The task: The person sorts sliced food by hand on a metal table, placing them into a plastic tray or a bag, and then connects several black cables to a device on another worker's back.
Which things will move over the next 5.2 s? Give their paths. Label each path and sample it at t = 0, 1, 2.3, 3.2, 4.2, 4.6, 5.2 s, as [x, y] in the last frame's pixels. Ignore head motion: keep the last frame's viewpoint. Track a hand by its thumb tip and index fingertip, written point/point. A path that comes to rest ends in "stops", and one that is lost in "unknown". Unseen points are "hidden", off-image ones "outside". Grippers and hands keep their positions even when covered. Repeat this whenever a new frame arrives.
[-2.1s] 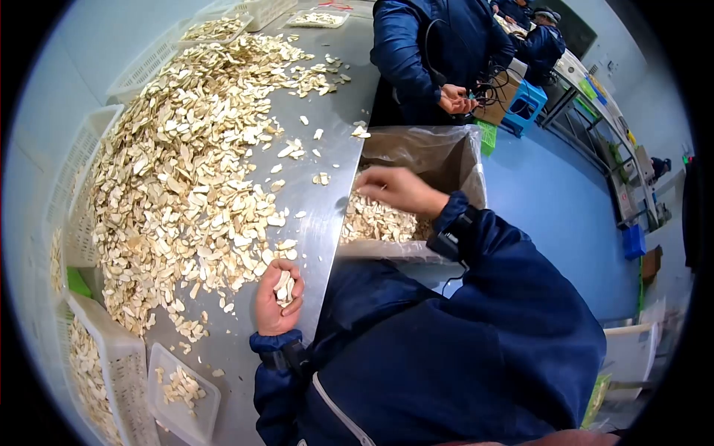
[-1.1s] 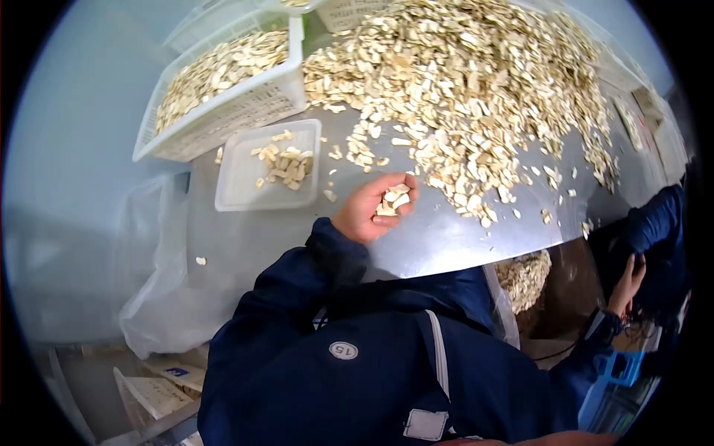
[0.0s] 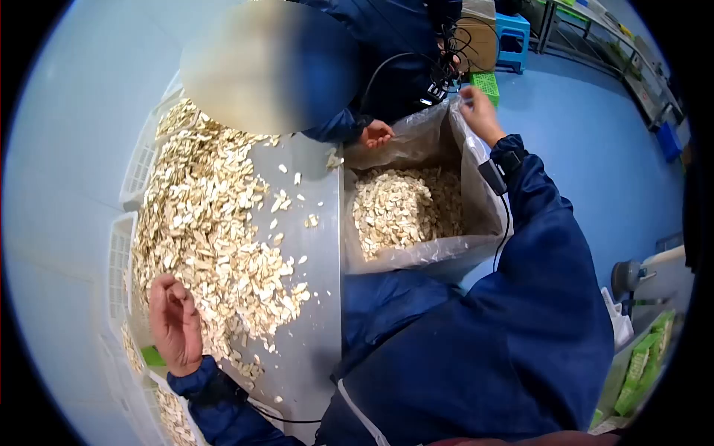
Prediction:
teal binder clip: hidden [409, 76] [463, 92] [463, 92] [468, 81] [464, 81] [460, 74]
tangled black cables: [448, 67] [451, 48] [463, 62] [464, 58] [458, 62] [461, 60] [459, 56]
left hand: [155, 288]/[166, 275] [412, 80]/[386, 58] [428, 58]/[433, 42] [428, 81]/[434, 73] [415, 93]/[412, 89] [415, 96]/[413, 92] [425, 76]/[419, 77]
right hand: [460, 106]/[458, 86] [455, 35]/[451, 26] [460, 74]/[450, 80] [470, 18]/[464, 14] [460, 99]/[469, 98] [460, 89]/[473, 83] [459, 85]/[465, 72]

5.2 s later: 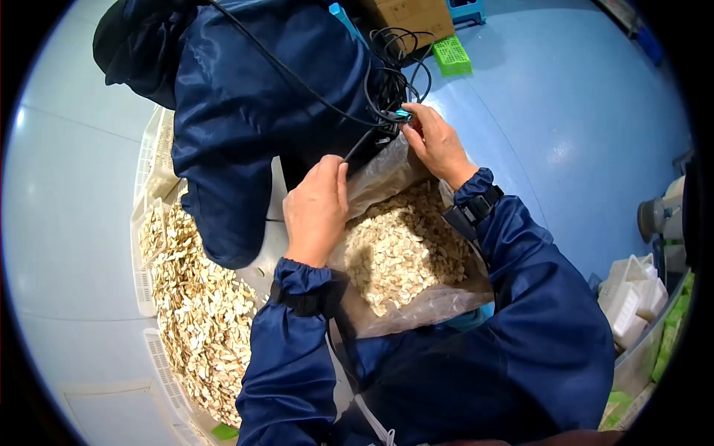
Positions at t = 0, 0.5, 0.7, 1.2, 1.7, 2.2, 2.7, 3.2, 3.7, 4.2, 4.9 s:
teal binder clip: [402, 114] [386, 113] [383, 111] [380, 111] [382, 112] [382, 109] [389, 109] [387, 111] [390, 103] [390, 103] [390, 94]
tangled black cables: [389, 91] [386, 86] [385, 84] [382, 81] [382, 80] [383, 81] [381, 84] [379, 82] [379, 82] [385, 77] [386, 74]
left hand: [345, 165]/[338, 167] [323, 164]/[319, 167] [317, 165]/[313, 169] [315, 164]/[309, 168] [302, 183]/[297, 186] [284, 198]/[280, 199] [319, 186]/[315, 172] [321, 167]/[320, 169] [327, 172]/[323, 171] [338, 172]/[333, 171] [335, 170]/[329, 171]
right hand: [406, 127]/[408, 106] [392, 123]/[391, 105] [391, 126]/[390, 106] [391, 122]/[387, 103] [393, 117]/[388, 102] [394, 116]/[388, 100] [399, 117]/[394, 100] [400, 115]/[391, 99] [408, 114]/[399, 99] [413, 93]/[413, 83] [408, 91]/[414, 83]

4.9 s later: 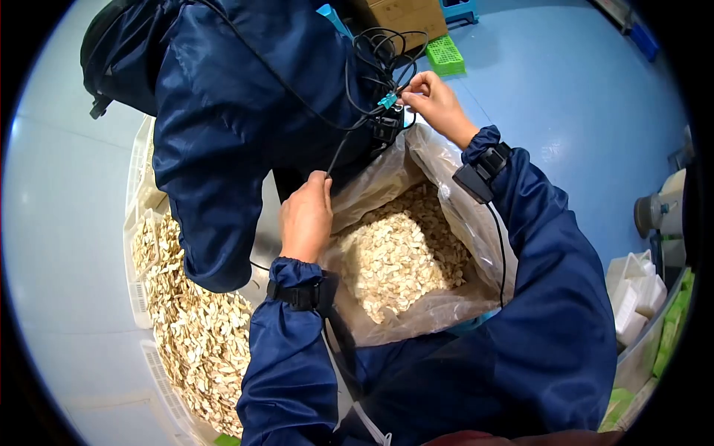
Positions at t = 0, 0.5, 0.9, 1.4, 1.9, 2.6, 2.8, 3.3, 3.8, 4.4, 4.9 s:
teal binder clip: [387, 100] [396, 100] [383, 109] [383, 109] [375, 109] [384, 109] [407, 86] [405, 134] [416, 152] hidden hidden
tangled black cables: [382, 78] [379, 74] [380, 77] [375, 76] [374, 75] [378, 81] [378, 92] [390, 94] [396, 93] [395, 86] [401, 94]
left hand: [329, 181]/[323, 182] [350, 198]/[345, 194] [355, 216]/[350, 204] [279, 193]/[277, 182] [288, 195]/[287, 187] [301, 199]/[298, 193] [296, 201]/[296, 194] [321, 201]/[320, 185] [316, 185]/[317, 175] [314, 202]/[310, 199] [300, 213]/[297, 211]
right hand: [404, 95]/[410, 87] [400, 86]/[387, 98] [403, 69]/[403, 81] [386, 75]/[390, 77] [389, 108]/[381, 89] [406, 107]/[403, 92] [423, 85]/[421, 66] [412, 123]/[409, 133] [418, 125]/[408, 142] [399, 118]/[395, 107] [436, 121]/[429, 119]

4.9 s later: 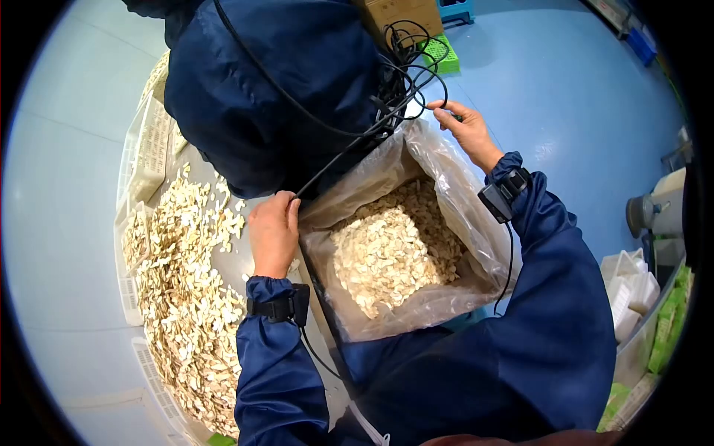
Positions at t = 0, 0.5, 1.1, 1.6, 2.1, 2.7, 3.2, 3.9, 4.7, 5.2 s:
tangled black cables: [402, 85] [398, 82] [389, 90] [389, 93] [386, 95] [382, 91] [384, 100] [391, 97] [390, 88] [378, 87]
left hand: [297, 202]/[294, 201] [301, 197]/[299, 195] [273, 203]/[271, 199] [253, 202]/[255, 188] [274, 194]/[271, 180] [299, 327]/[288, 307] [335, 353]/[305, 329] [334, 354]/[306, 332] stops
right hand: [435, 114]/[427, 111] [400, 144]/[396, 137] [401, 158]/[395, 151] [385, 155]/[382, 146] [388, 162]/[373, 152] [390, 161]/[376, 149] [393, 164]/[381, 145] [397, 174]/[389, 146] [400, 176]/[385, 139] [393, 175]/[375, 136]

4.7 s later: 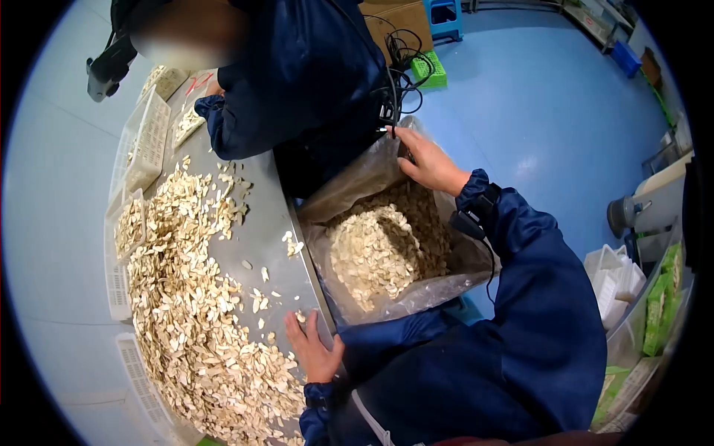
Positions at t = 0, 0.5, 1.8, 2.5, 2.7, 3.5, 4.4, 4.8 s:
tangled black cables: [397, 85] [388, 83] [365, 116] [371, 113] [379, 114] [387, 96] [384, 106] [374, 106]
left hand: [336, 338]/[313, 313] [334, 340]/[313, 315] [234, 227]/[200, 196] [300, 179]/[308, 148] [311, 178]/[313, 168] [281, 244]/[266, 217] [297, 261]/[293, 241] [299, 267]/[297, 251]
right hand: [404, 159]/[391, 127] [397, 157]/[383, 123] [339, 153]/[341, 144] [387, 150]/[382, 147] [390, 149]/[386, 147] [389, 114]/[376, 100] [398, 123]/[393, 120] [375, 122]/[371, 114]

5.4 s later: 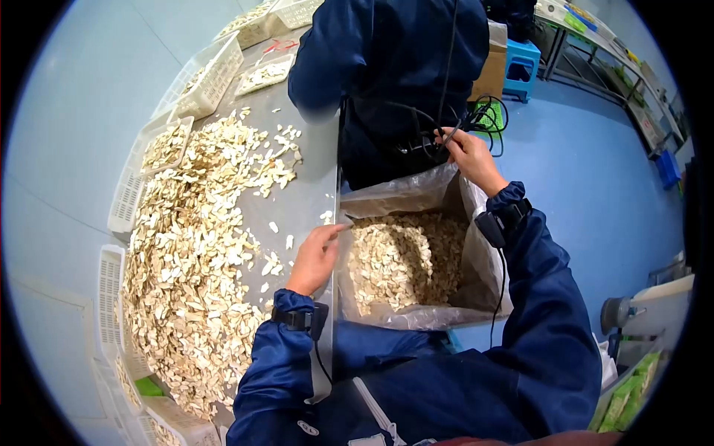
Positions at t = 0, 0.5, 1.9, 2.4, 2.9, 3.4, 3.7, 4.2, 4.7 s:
tangled black cables: [455, 125] [459, 127] [457, 134] [459, 131] [452, 137] [455, 140] [453, 144] [461, 155] [487, 158]
black camera device with strap: hidden hidden [389, 158] [401, 149] [479, 163] [492, 176] [528, 216] [615, 305] [651, 356]
left hand: [336, 242]/[342, 227] [334, 229]/[332, 210] [451, 166]/[443, 152] [447, 163]/[441, 153] [431, 156]/[427, 153] [412, 156]/[410, 148] [402, 155]/[402, 150] [394, 153]/[397, 150] [486, 220]/[483, 202]
right hand: [446, 139]/[440, 130] [454, 134]/[447, 125] [391, 169]/[385, 152] [411, 166]/[390, 137] [467, 169]/[484, 141] [492, 190]/[491, 156] [531, 225]/[521, 196] [619, 295]/[616, 274] unknown

